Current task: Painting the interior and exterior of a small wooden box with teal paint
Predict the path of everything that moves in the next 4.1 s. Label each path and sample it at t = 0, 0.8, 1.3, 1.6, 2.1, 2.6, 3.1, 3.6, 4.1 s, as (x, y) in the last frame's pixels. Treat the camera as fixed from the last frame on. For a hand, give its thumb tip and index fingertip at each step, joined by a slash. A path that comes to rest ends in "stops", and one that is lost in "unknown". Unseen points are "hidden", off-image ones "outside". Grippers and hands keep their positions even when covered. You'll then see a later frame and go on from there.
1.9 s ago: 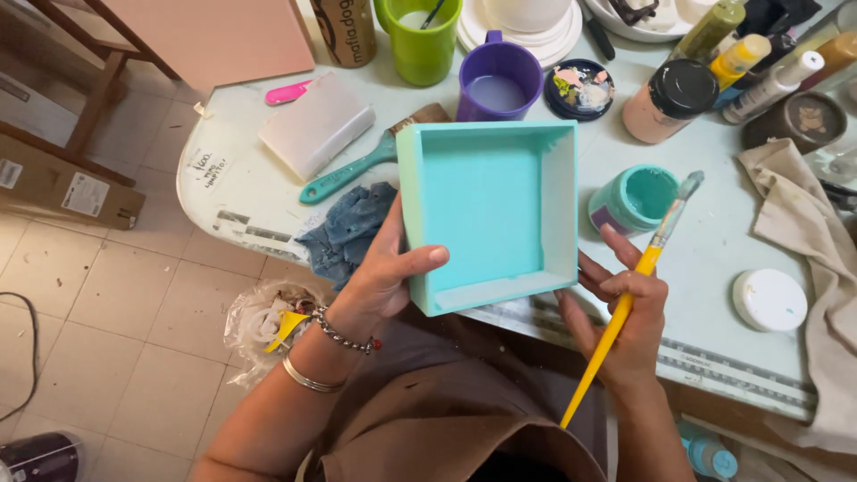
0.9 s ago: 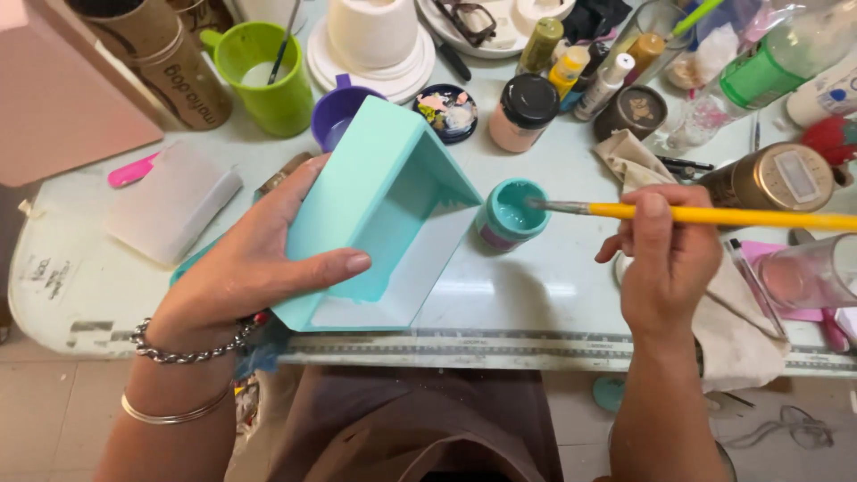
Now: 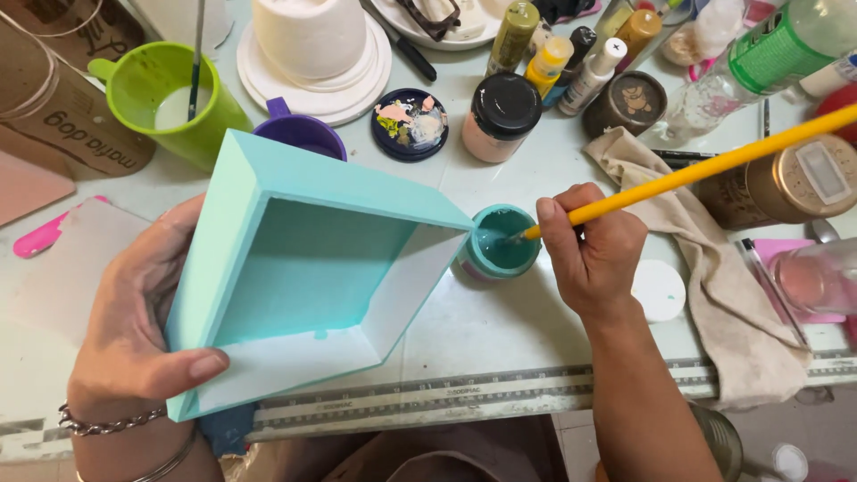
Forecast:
teal wooden box: (308, 274) (318, 285) (273, 280) (272, 287) (297, 278) (281, 366) (306, 403) (313, 400) (297, 398)
yellow-handled paintbrush: (676, 179) (673, 207) (603, 204) (586, 203) (676, 291) (634, 369) (538, 451) (536, 442) (516, 453)
left hand: (214, 362)/(237, 197) (200, 406)/(248, 211) (198, 402)/(258, 210) (207, 405)/(255, 215) (255, 380)/(270, 207) (287, 476)/(241, 282) outside/(260, 311) outside/(266, 308) outside/(257, 298)
right hand: (546, 203)/(546, 222) (563, 203)/(566, 225) (576, 182)/(577, 199) (577, 180)/(578, 193) (669, 278)/(657, 272) (615, 364)/(599, 340) (483, 388)/(479, 375) (476, 367)/(467, 359) (463, 386)/(456, 376)

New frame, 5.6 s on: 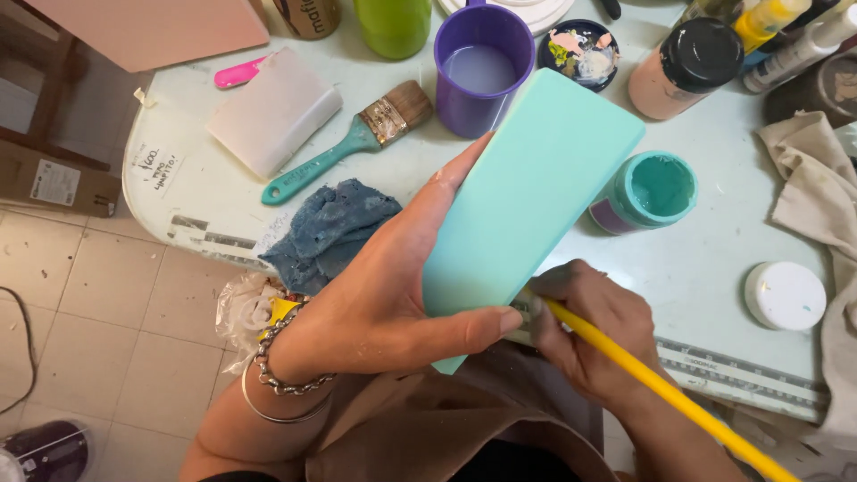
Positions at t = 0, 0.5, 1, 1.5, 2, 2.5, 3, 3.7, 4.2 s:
teal wooden box: (525, 214) (531, 225) (532, 226) (535, 226) (537, 222) (539, 217) (544, 200) (543, 201) (550, 208)
yellow-handled paintbrush: (636, 368) (658, 283) (655, 309) (658, 313) (660, 309) (679, 324) (673, 335) (653, 340) (674, 338)
left hand: (511, 319)/(497, 133) (506, 334)/(496, 146) (504, 337)/(495, 151) (508, 336)/(498, 152) (513, 333)/(499, 148) (517, 325)/(503, 141) (531, 300)/(517, 120) (534, 301)/(516, 121) (540, 305)/(520, 122)
right hand: (544, 301)/(541, 294) (567, 275)/(572, 296) (561, 298)/(544, 289) (564, 291)/(550, 286) (580, 292)/(567, 288) (600, 297)/(598, 295) (586, 296)/(586, 292) (543, 295)/(543, 291) (566, 267)/(563, 262)

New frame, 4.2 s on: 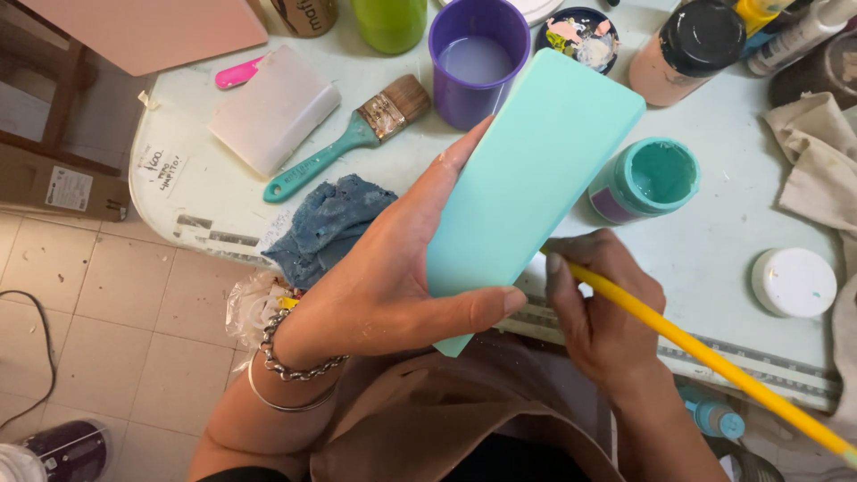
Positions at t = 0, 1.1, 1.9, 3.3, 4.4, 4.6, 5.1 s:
teal wooden box: (529, 198) (499, 200) (512, 188) (508, 189) (509, 192) (506, 196) (503, 196)
yellow-handled paintbrush: (666, 328) (831, 222) (710, 331) (634, 314) (715, 309) (727, 308) (740, 307)
left hand: (519, 294)/(499, 113) (502, 284)/(482, 114) (508, 285)/(487, 106) (511, 277)/(485, 103) (512, 282)/(489, 103) (509, 283)/(486, 107) (506, 287)/(483, 109)
right hand: (558, 259)/(554, 254) (719, 183)/(716, 203) (613, 257)/(612, 256) (575, 227)/(575, 217) (625, 253)/(620, 257) (651, 220)/(653, 236) (677, 236)/(674, 250)

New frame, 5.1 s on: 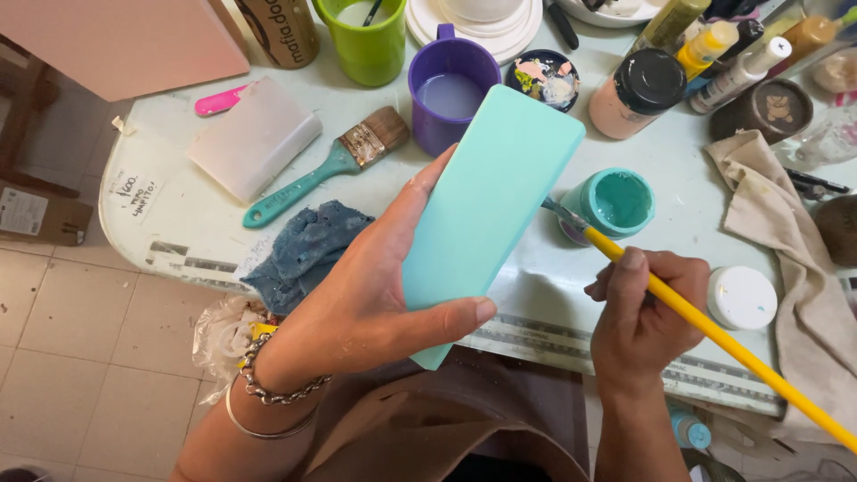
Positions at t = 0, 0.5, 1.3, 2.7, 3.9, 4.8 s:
yellow-handled paintbrush: (696, 317) (689, 329) (662, 347) (639, 376) (672, 342) (798, 219)
right hand: (639, 255)/(638, 267) (638, 257)/(641, 262) (592, 280)/(584, 283) (555, 318)/(553, 330) (588, 285)/(585, 295) (766, 189)/(756, 210)

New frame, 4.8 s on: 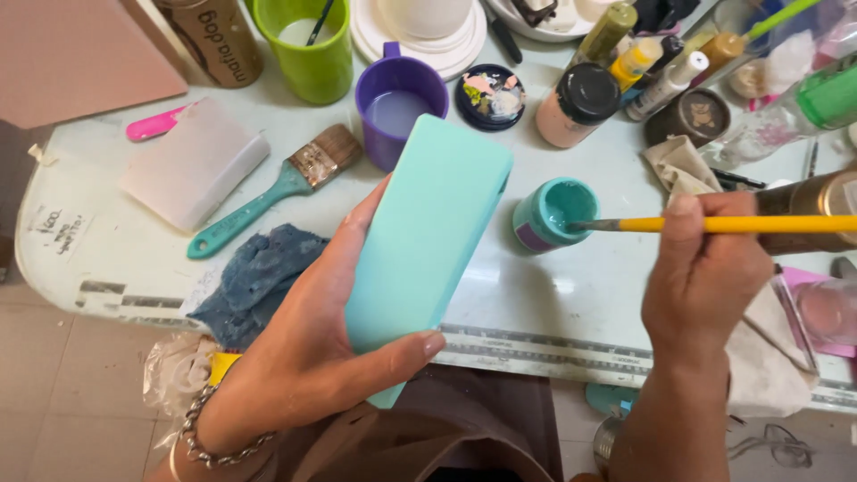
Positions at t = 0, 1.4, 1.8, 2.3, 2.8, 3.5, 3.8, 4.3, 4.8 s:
teal wooden box: (426, 252) (427, 226) (437, 235) (442, 242) stops
yellow-handled paintbrush: (723, 224) (685, 223) (609, 360) (601, 366) (588, 373) (609, 375) (611, 382) (612, 375) (558, 377)
left hand: (441, 336)/(411, 170) (437, 309)/(404, 156) (440, 332)/(404, 168) (443, 340)/(405, 172) stops
right hand: (694, 198)/(688, 216) (687, 214)/(680, 210) (561, 321)/(566, 310) (548, 321)/(551, 311) (538, 327)/(536, 320) (535, 341)/(537, 340) (532, 348)/(535, 350) (534, 344)/(540, 349) (514, 325)/(514, 311)

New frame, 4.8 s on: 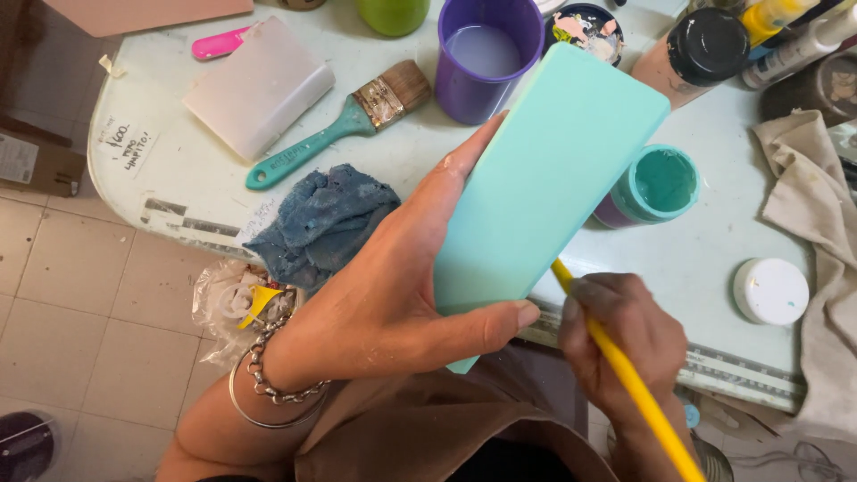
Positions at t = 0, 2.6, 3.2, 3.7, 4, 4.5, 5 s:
teal wooden box: (544, 201) (504, 221) (540, 202) (537, 213) (536, 218) (531, 225) (536, 230)
yellow-handled paintbrush: (620, 364) outside (711, 332) (653, 373) (662, 369) (612, 364) (661, 356)
left hand: (528, 314)/(504, 114) (514, 323)/(455, 154) (533, 318)/(490, 126) (525, 329)/(485, 134) (525, 334)/(486, 138) (521, 341)/(486, 144) (528, 344)/(493, 149)
right hand: (578, 302)/(579, 288) (760, 155)/(760, 173) (666, 300)/(670, 283) (577, 321)/(579, 315) (585, 319)/(587, 313) (569, 296)/(577, 281) (574, 287)/(577, 278)

